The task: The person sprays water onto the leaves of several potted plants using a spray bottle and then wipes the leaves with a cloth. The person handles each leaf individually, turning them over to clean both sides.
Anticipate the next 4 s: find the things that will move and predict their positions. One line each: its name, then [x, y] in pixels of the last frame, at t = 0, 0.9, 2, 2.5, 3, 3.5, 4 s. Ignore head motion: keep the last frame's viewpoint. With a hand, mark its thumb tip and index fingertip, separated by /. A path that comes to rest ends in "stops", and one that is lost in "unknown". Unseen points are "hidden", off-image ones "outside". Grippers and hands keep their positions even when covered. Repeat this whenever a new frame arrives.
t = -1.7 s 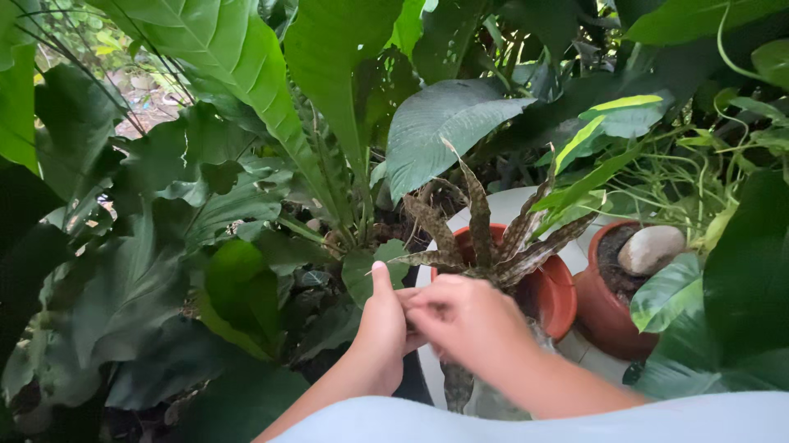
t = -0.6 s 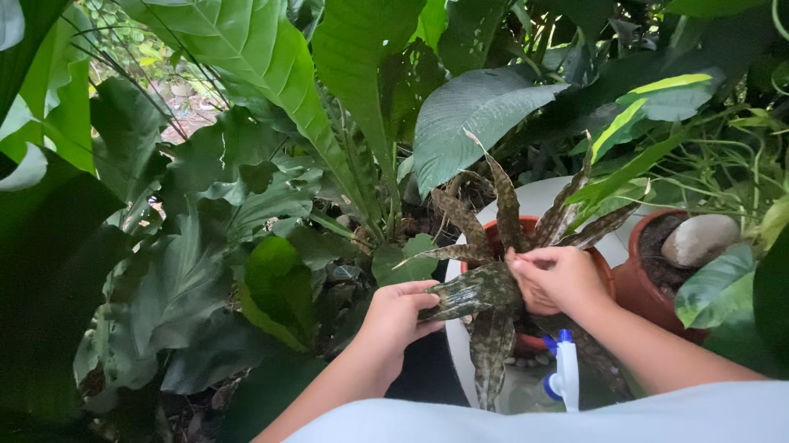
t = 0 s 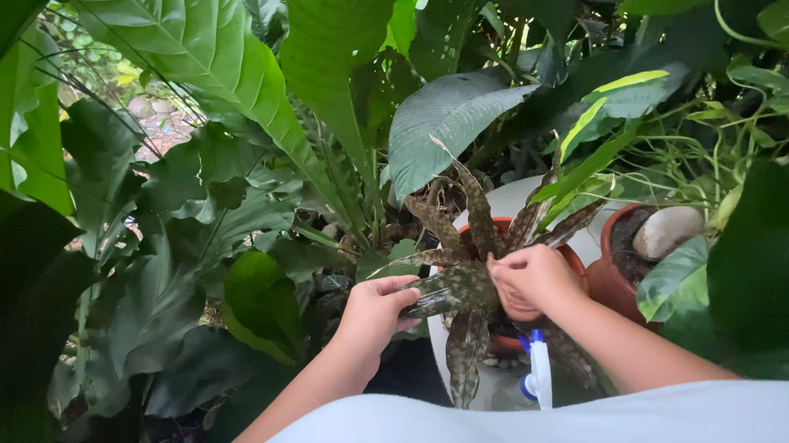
brownish-orange cloth: [514, 298] [488, 300] [491, 300] [434, 342] [454, 318] [519, 296] [464, 316]
left hand: [414, 293]/[420, 283] [408, 299]/[415, 288] [395, 310]/[405, 301] [404, 293]/[417, 298] [367, 271]/[419, 286] stops
right hand: [496, 272]/[497, 276] [469, 270]/[465, 284] [479, 279]/[483, 285] [417, 309]/[423, 311] [432, 290]/[434, 292] [495, 271]/[500, 276] [450, 292]/[454, 292]

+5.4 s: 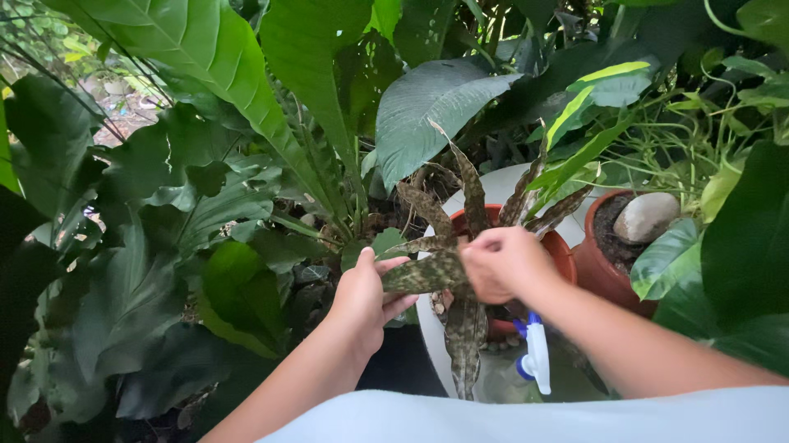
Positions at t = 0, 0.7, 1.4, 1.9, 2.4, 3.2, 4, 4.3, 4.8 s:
brownish-orange cloth: [485, 282] [478, 275] [465, 288] [485, 286] [502, 291] [592, 306] [557, 294] [555, 288] [573, 284]
left hand: [365, 251]/[410, 262] [361, 232]/[394, 239] [357, 229]/[395, 240] [357, 237]/[393, 249] [360, 241]/[396, 250] [335, 263]/[373, 257] [367, 292]/[377, 276] [372, 215]/[381, 200] [462, 139]/[443, 158]
right hand: [466, 255]/[467, 264] [449, 245]/[454, 248] [450, 253]/[452, 261] [466, 252]/[473, 262] [479, 261]/[486, 261] [589, 262]/[579, 266] [542, 259]/[534, 264] [541, 253]/[531, 256] [563, 248]/[553, 253]

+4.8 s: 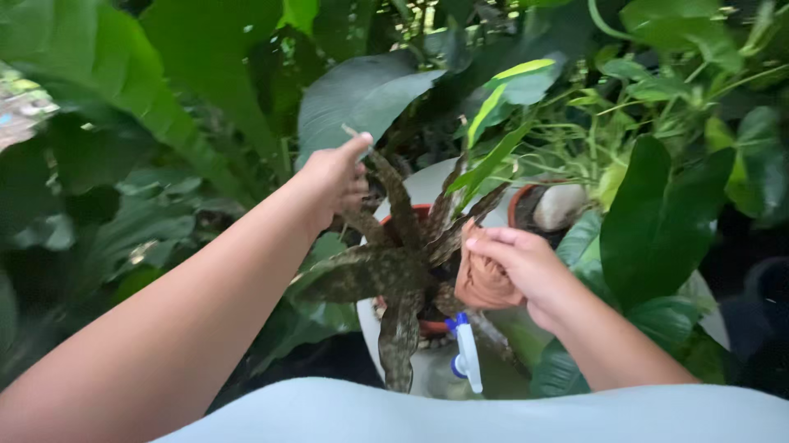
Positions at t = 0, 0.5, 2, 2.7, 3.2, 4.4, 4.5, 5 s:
brownish-orange cloth: [485, 277] [439, 267] [344, 241] [344, 237] [344, 243] [413, 282] [408, 278] [395, 251]
left hand: [367, 137]/[356, 157] [351, 170]/[378, 190] [318, 195]/[351, 208] [302, 193]/[337, 192] [301, 185]/[337, 187] [285, 207]/[319, 209] [285, 204]/[319, 207] [279, 203]/[315, 206]
right hand: [473, 243]/[465, 248] [432, 233]/[425, 236] [333, 203]/[341, 212] [328, 199]/[339, 213] [339, 205]/[349, 214] [408, 258]/[420, 259] [403, 252]/[414, 256] [384, 242]/[391, 243]

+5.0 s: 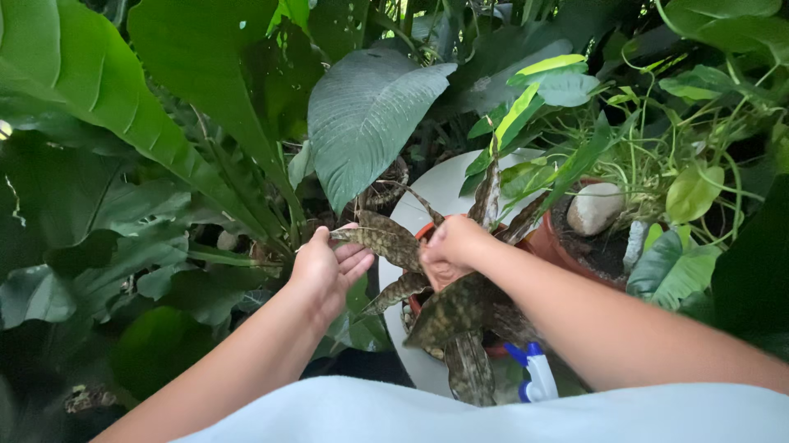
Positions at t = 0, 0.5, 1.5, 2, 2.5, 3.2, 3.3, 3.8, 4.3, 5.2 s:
brownish-orange cloth: [441, 269] [435, 258] [410, 256] [439, 276] [410, 260] [392, 247] [404, 256] [460, 293] [457, 287] [547, 295]
left hand: [319, 230]/[358, 229] [336, 214]/[370, 214] [360, 205]/[393, 216] [335, 214]/[373, 219] [339, 204]/[377, 211] [350, 188]/[409, 218] [350, 192]/[378, 199] [370, 218]/[376, 212] [351, 223]/[357, 216] [393, 245]/[402, 252]
right hand: [428, 261]/[435, 260] [425, 238]/[436, 240] [397, 219]/[403, 217] [431, 257]/[440, 254] [398, 233]/[405, 232] [377, 220]/[380, 210] [386, 222]/[393, 215] [451, 283]/[460, 279] [437, 266]/[443, 266] [548, 251]/[537, 252]

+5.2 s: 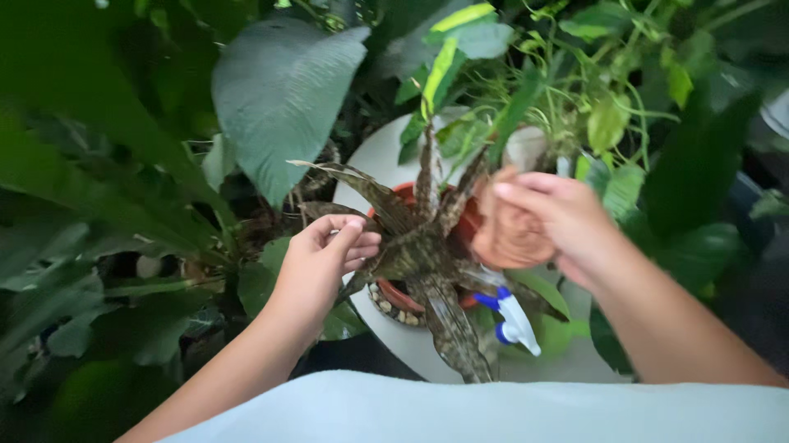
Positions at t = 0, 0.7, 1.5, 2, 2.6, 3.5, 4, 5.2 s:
brownish-orange cloth: [509, 231] [618, 374] [525, 373] [513, 392] stops
clear spray bottle with white and blue trigger: [503, 332] [503, 332] [503, 332] [515, 334] [544, 350] [547, 331] [541, 331] [540, 364]
left hand: [354, 220]/[365, 225] [422, 299]/[430, 301] [461, 423]/[469, 401] [475, 404]/[482, 384] [437, 360]/[448, 341] [408, 251]/[397, 247] [387, 255]/[387, 200] [317, 255]/[306, 204]
right hand: [503, 190]/[493, 193] [596, 339]/[588, 334] [538, 418]/[516, 382] [529, 360]/[534, 317] [527, 332]/[534, 310] [501, 292]/[495, 275] [499, 304]/[484, 283] [469, 355]/[456, 327]

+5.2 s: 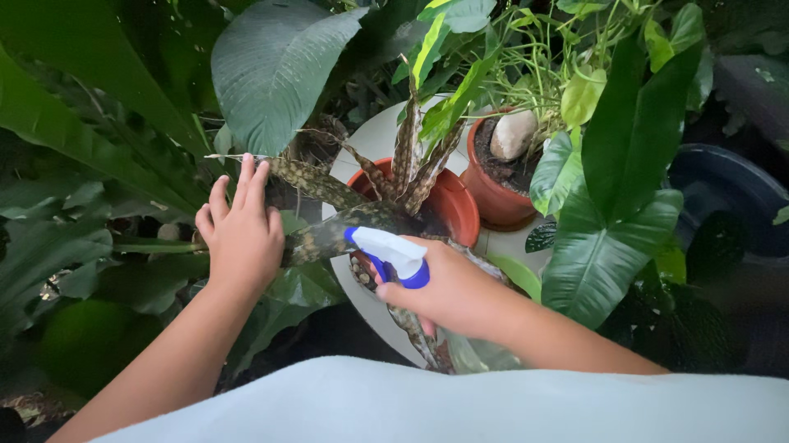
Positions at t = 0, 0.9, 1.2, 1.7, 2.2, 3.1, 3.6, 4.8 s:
brownish-orange cloth: [467, 363] [467, 363] [467, 363] [467, 363] [467, 363] [456, 365] [493, 369] [493, 292]
clear spray bottle with white and blue trigger: [438, 305] [519, 327] [508, 316] [466, 284] [453, 303] stops
left hand: [271, 214]/[261, 165] [284, 213]/[269, 160] [323, 185]/[317, 158] [290, 257]/[308, 249] [324, 324]/[340, 312] [412, 366]/[402, 351] [399, 385]/[390, 361] [429, 377]/[425, 363]
right hand: [380, 297]/[376, 275] [491, 333]/[467, 291] [482, 293]/[477, 268] [439, 291]/[463, 283] [449, 314]/[457, 290] [471, 378]/[443, 356] [512, 347]/[505, 337] [502, 304]/[489, 301]

